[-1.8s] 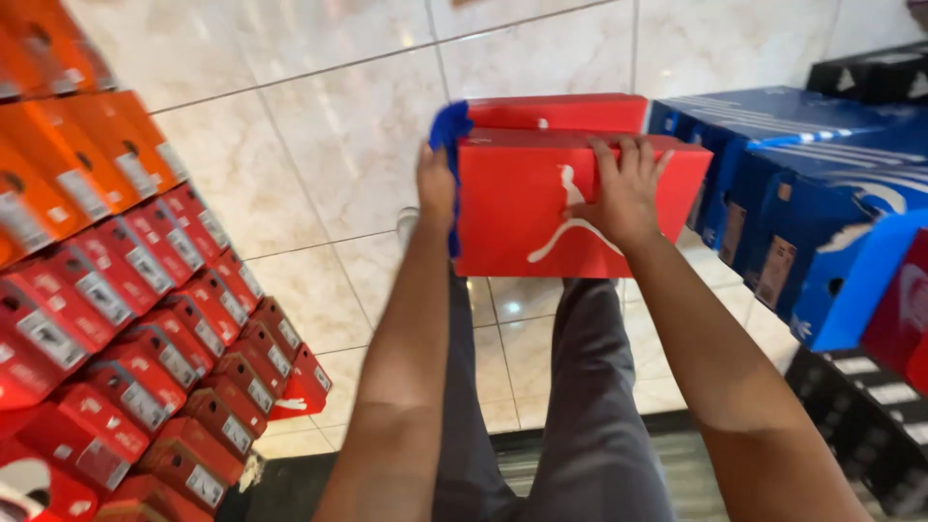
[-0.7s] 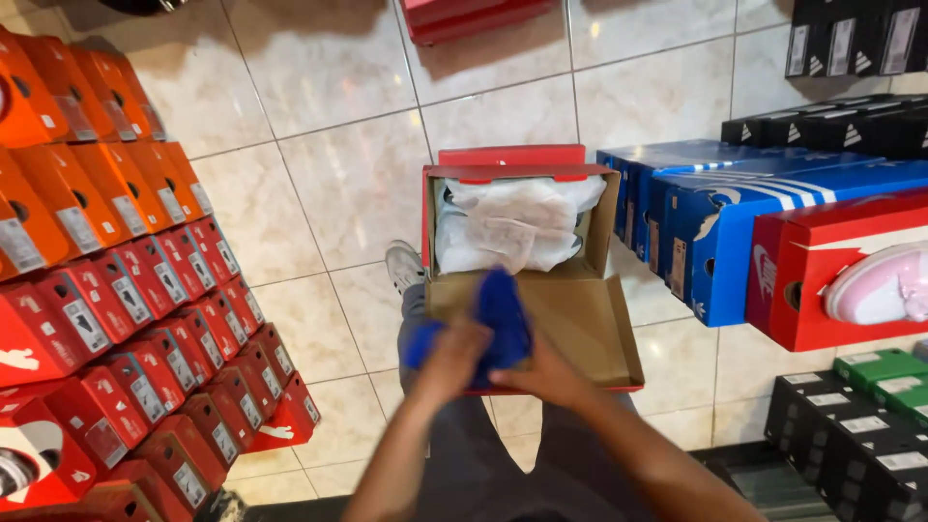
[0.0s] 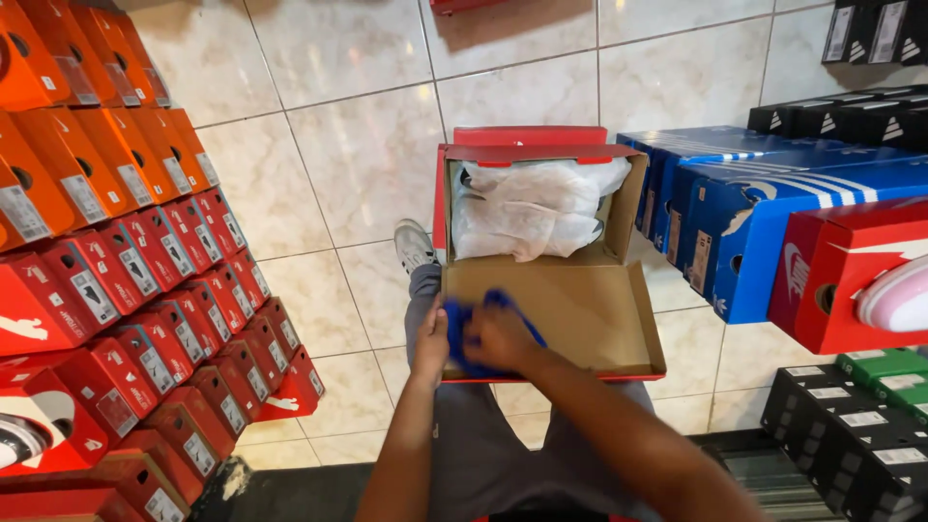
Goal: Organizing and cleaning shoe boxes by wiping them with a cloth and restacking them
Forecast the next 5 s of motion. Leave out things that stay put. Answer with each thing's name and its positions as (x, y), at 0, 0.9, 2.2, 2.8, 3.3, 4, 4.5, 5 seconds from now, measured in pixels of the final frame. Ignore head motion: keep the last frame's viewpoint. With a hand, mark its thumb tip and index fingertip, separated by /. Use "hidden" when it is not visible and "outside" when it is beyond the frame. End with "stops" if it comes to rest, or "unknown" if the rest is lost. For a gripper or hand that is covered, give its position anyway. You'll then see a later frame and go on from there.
blue cloth: (481, 334) (662, 391) (481, 401) (440, 498) (372, 505) (303, 432) (299, 427) (342, 440)
red Puma shoe box: (539, 239) (544, 205) (428, 342) (377, 463) (309, 485) (253, 418) (246, 414) (267, 427)
left hand: (440, 305)/(441, 289) (428, 241)/(441, 252) (330, 343)/(324, 329) (304, 478)/(309, 470) (256, 493)/(260, 483) (219, 438)/(224, 443) (254, 419)/(259, 416) (281, 445)/(288, 432)
right hand: (465, 344)/(473, 332) (629, 341)/(620, 330) (494, 387)/(510, 360) (439, 488)/(449, 454) (365, 496)/(375, 468) (295, 424)/(306, 410) (289, 423)/(305, 399) (330, 426)/(336, 415)

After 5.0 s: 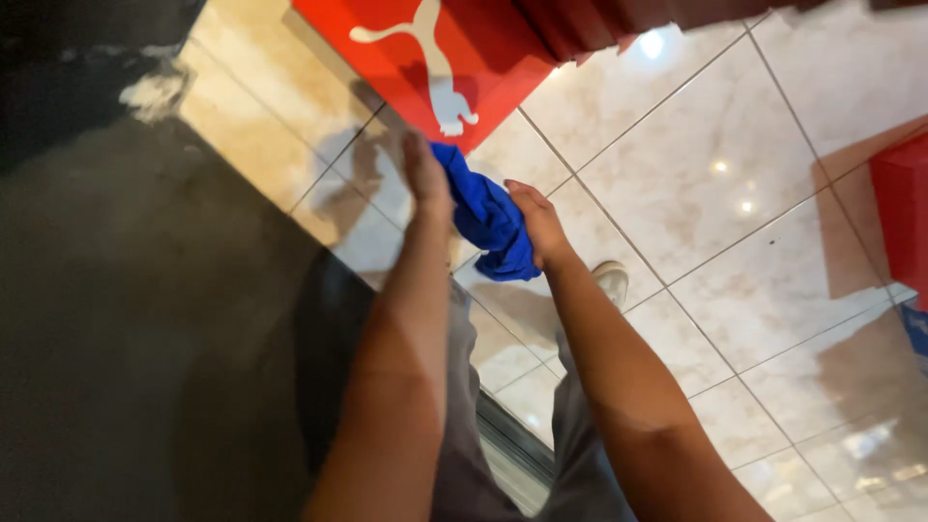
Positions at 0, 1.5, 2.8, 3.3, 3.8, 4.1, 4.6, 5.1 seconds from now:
blue cloth: (486, 215) outside outside outside outside outside outside outside
red Puma shoe box: (906, 210) outside (910, 248) (917, 227) (923, 220) (927, 220) outside outside
left hand: (419, 124)/(417, 121) outside outside outside outside outside outside outside
right hand: (513, 184)/(511, 180) outside outside outside outside outside outside outside

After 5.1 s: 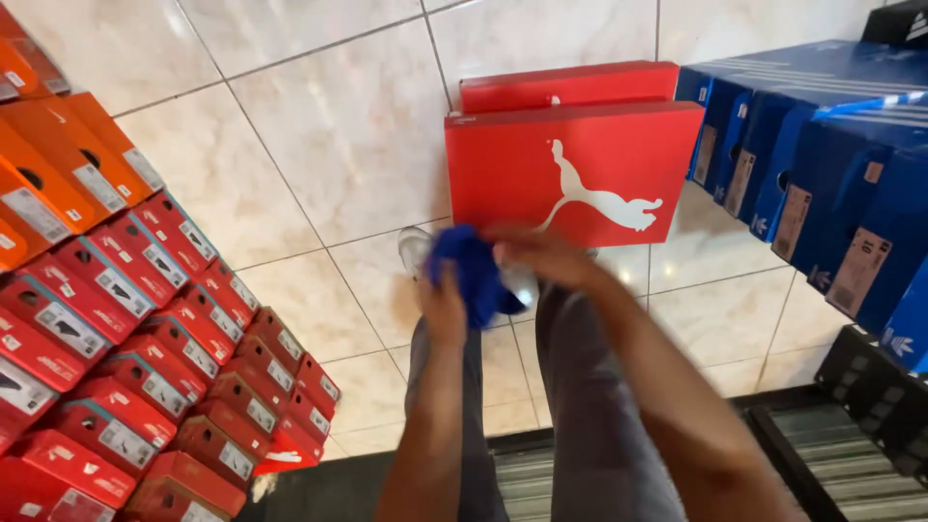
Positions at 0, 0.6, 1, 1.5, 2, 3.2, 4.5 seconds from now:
blue cloth: (468, 273) (439, 116) (446, 250) (431, 287) (582, 298) (678, 438) outside
red Puma shoe box: (568, 177) (562, 175) (561, 175) (574, 213) (572, 229) (581, 220) (543, 515)
left hand: (448, 253)/(436, 244) (429, 110)/(444, 116) (439, 223)/(443, 218) (412, 265)/(421, 275) (488, 305)/(458, 294) (448, 272)/(464, 301) outside/(398, 515)
right hand: (524, 218)/(511, 213) (555, 166)/(577, 99) (561, 174)/(582, 102) (600, 344)/(598, 298) (587, 313)/(586, 275) (665, 406)/(635, 385) (697, 494)/(691, 435)

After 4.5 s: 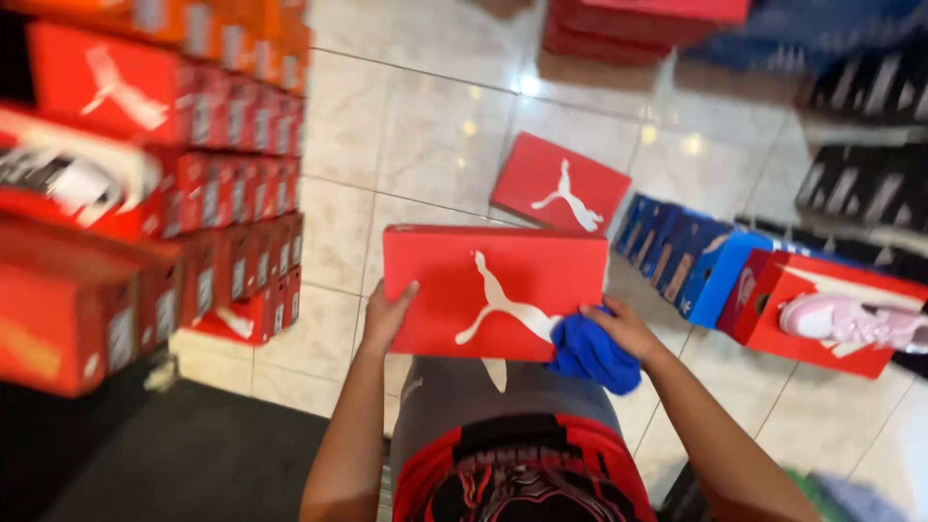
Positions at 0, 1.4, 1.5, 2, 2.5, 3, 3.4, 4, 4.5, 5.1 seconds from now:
blue cloth: (594, 352) (321, 373) (309, 369) (274, 362) (163, 295) (260, 311) (302, 320) (327, 342) (311, 336) (375, 344)
red Puma shoe box: (493, 293) (200, 360) (195, 351) (163, 337) (159, 334) (159, 338) (147, 336) (177, 326) (243, 331) (209, 334)
left hand: (424, 282)/(408, 274) (171, 346)/(182, 344) (173, 334)/(176, 328) (199, 342)/(173, 351) (215, 343)/(201, 345) (210, 343)/(206, 343) (202, 345)/(186, 351) (235, 346)/(246, 343) (223, 357)/(242, 352) (365, 340)/(364, 321)
right hand: (574, 306)/(580, 300) (304, 346)/(315, 340) (301, 345)/(307, 341) (263, 340)/(273, 338) (179, 320)/(166, 304) (271, 330)/(260, 320) (301, 314)/(302, 303) (320, 330)/(337, 313) (311, 332)/(319, 319) (381, 347)/(392, 332)

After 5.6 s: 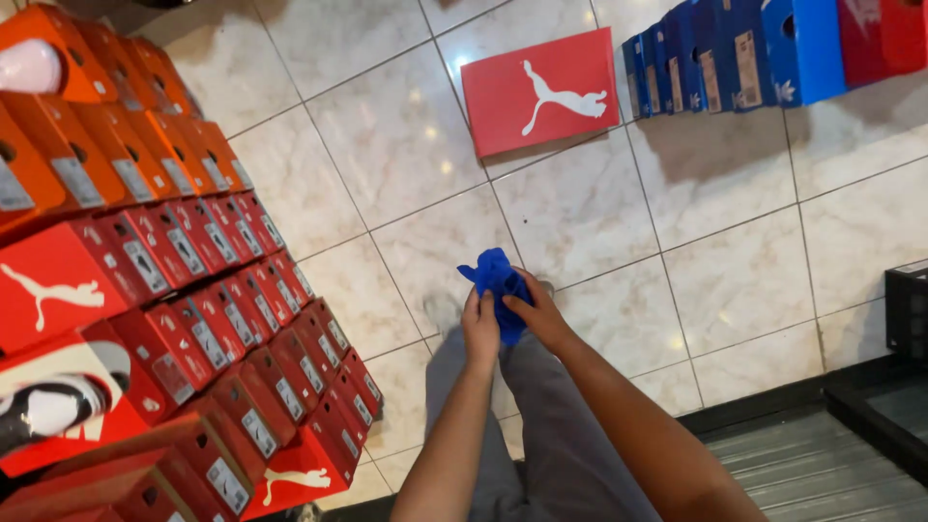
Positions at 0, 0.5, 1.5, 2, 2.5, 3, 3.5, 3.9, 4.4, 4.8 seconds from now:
blue cloth: (497, 290) (549, 103) (471, 72) (561, 42) (598, 61) (565, 154) (490, 157) (477, 122) (481, 157) (470, 192)
red Puma shoe box: (541, 93) (541, 93) (542, 83) (528, 85) (536, 87) (536, 74) (535, 70) (535, 80) (533, 76) (540, 95)
left hand: (490, 288)/(485, 274) (478, 139)/(475, 142) (486, 124)/(458, 113) (480, 112)/(455, 115) (486, 122)/(458, 111) (483, 117)/(456, 105) (472, 163)/(465, 146) (456, 110)/(454, 101) (466, 166)/(468, 146) (466, 184)/(465, 172)
right hand: (496, 296)/(503, 267) (548, 139)/(564, 101) (461, 58)/(475, 67) (542, 75)/(535, 33) (610, 47)/(620, 56) (547, 137)/(538, 135) (493, 109)/(501, 128) (558, 93)/(605, 35) (571, 91)/(622, 39) (670, 122)/(655, 125)

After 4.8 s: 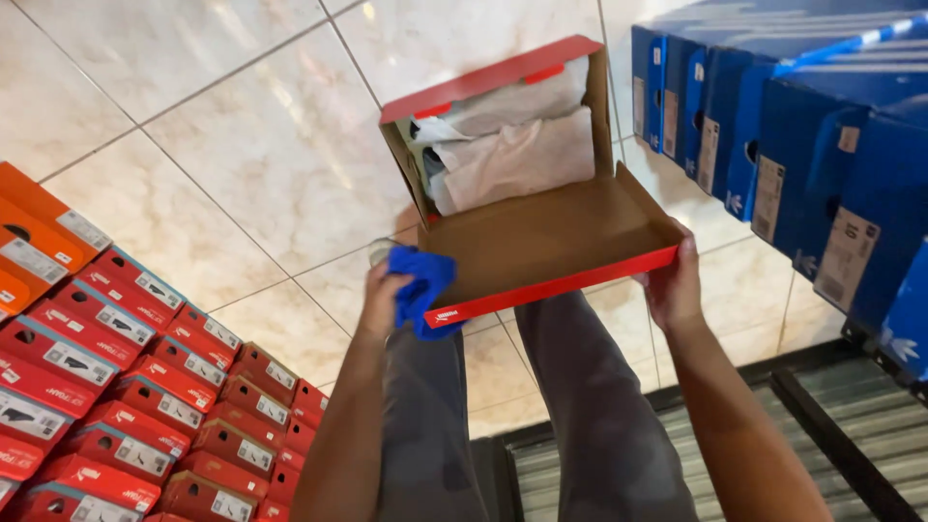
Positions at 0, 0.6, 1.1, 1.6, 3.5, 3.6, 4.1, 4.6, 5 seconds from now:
blue cloth: (420, 287) (619, 239) (578, 227) (430, 278) outside outside outside outside outside
red Puma shoe box: (515, 181) (527, 173) (525, 175) (517, 185) outside outside outside outside outside
left hand: (415, 278)/(411, 255) (646, 242)/(641, 206) (605, 243)/(608, 212) (410, 290)/(404, 260) outside outside outside outside outside
right hand: (694, 241)/(671, 219) (693, 263)/(676, 243) (688, 269)/(673, 245) (689, 254)/(674, 231) outside outside outside outside outside

